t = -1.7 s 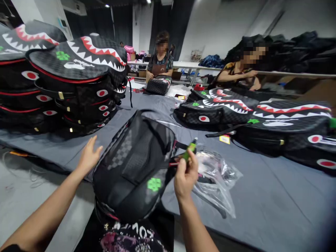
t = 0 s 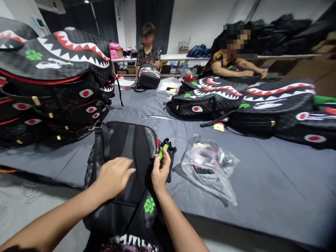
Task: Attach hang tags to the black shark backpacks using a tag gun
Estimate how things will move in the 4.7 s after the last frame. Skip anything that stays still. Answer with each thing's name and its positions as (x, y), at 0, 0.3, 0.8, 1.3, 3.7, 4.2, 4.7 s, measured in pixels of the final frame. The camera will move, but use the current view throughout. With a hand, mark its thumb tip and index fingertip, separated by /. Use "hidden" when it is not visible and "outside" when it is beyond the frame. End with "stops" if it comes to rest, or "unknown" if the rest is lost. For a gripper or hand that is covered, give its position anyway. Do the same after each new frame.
black checkered shark backpack: (124, 175) (122, 177) (139, 155) hidden hidden hidden hidden
green lighter: (163, 151) (174, 159) (169, 164) (265, 182) hidden hidden outside
left hand: (131, 168)/(131, 163) (157, 158)/(161, 148) unknown
right hand: (159, 158)/(164, 150) (169, 168)/(173, 160) (163, 172)/(175, 161) (255, 193)/(277, 187) outside outside outside

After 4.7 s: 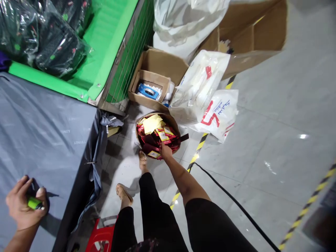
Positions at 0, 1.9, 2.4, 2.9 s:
green lighter: (35, 203) outside outside outside
bundle of red and yellow hang tags: (158, 142) hidden outside outside
left hand: (49, 190)/(37, 174) outside outside outside

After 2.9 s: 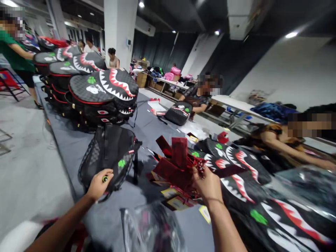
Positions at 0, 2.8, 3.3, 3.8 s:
green lighter: (105, 179) hidden outside outside
bundle of red and yellow hang tags: (177, 175) (166, 130) stops

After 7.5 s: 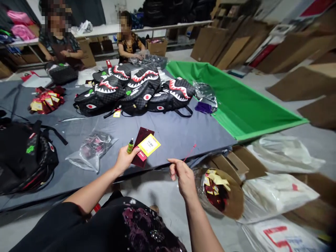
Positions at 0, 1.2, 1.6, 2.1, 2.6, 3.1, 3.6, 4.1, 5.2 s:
green lighter: (130, 147) (49, 131) (49, 133) (54, 136) (56, 138) (55, 138) (54, 144) (50, 139) (45, 138)
dark red foil hang tag: (142, 145) (58, 127) (55, 129) (58, 130) (60, 132) (60, 133) (61, 126) (62, 131) (55, 136)
yellow barcode hang tag: (148, 146) (68, 119) (62, 126) (60, 128) (63, 129) (63, 130) (59, 132) (60, 121) (64, 125)
thin red tag string: (189, 154) (81, 123) (73, 133) (61, 140) (61, 142) (60, 144) (63, 136) (67, 129) (73, 126)
left hand: (140, 149)/(135, 155) (55, 130)/(59, 126) (53, 130)/(55, 135) (56, 134)/(59, 135) (58, 135)/(61, 136) (58, 136)/(61, 138) (55, 141)/(58, 132) (55, 136)/(61, 131) (49, 138)/(62, 137)
right hand: (176, 162)/(166, 162) (71, 118)/(77, 120) (70, 119)/(71, 119) (55, 133)/(52, 133) (56, 135)/(52, 135) (55, 135)/(52, 136) (57, 128)/(64, 130) (59, 118)/(65, 120) (63, 122)/(68, 124)

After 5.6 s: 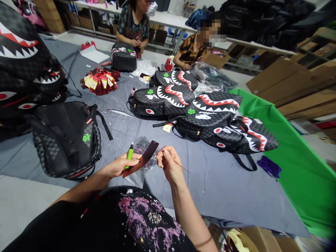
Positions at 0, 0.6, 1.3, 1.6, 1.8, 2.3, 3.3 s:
green lighter: (130, 155) (132, 154) (133, 155) (137, 159) (131, 151) (134, 148) (93, 111)
dark red foil hang tag: (142, 158) (137, 157) (132, 164) (143, 165) (154, 150) (149, 160) (118, 150)
thin red tag string: (180, 165) (179, 164) (178, 169) (176, 163) (173, 163) (160, 155) hidden
left hand: (141, 162)/(146, 162) (137, 165)/(146, 166) (138, 165)/(147, 166) (142, 165)/(147, 160) (138, 152)/(142, 145) (147, 149)/(145, 151) (96, 108)/(99, 109)
right hand: (164, 150)/(163, 151) (163, 148)/(162, 150) (162, 149)/(161, 152) (161, 151)/(159, 153) (160, 152)/(157, 155) (158, 156)/(151, 152) (118, 129)/(121, 134)

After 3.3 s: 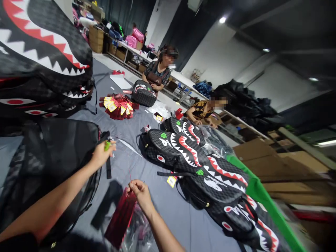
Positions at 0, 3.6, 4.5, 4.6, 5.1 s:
black checkered shark backpack: (52, 175) (52, 175) (57, 237) (60, 242) (56, 244)
green lighter: (108, 146) (116, 232) (79, 237) (87, 244) outside
left hand: (114, 146)/(114, 144) outside outside outside outside
right hand: (130, 181)/(129, 186) (120, 231)/(120, 222) (82, 242)/(83, 225) (90, 246)/(92, 233) outside

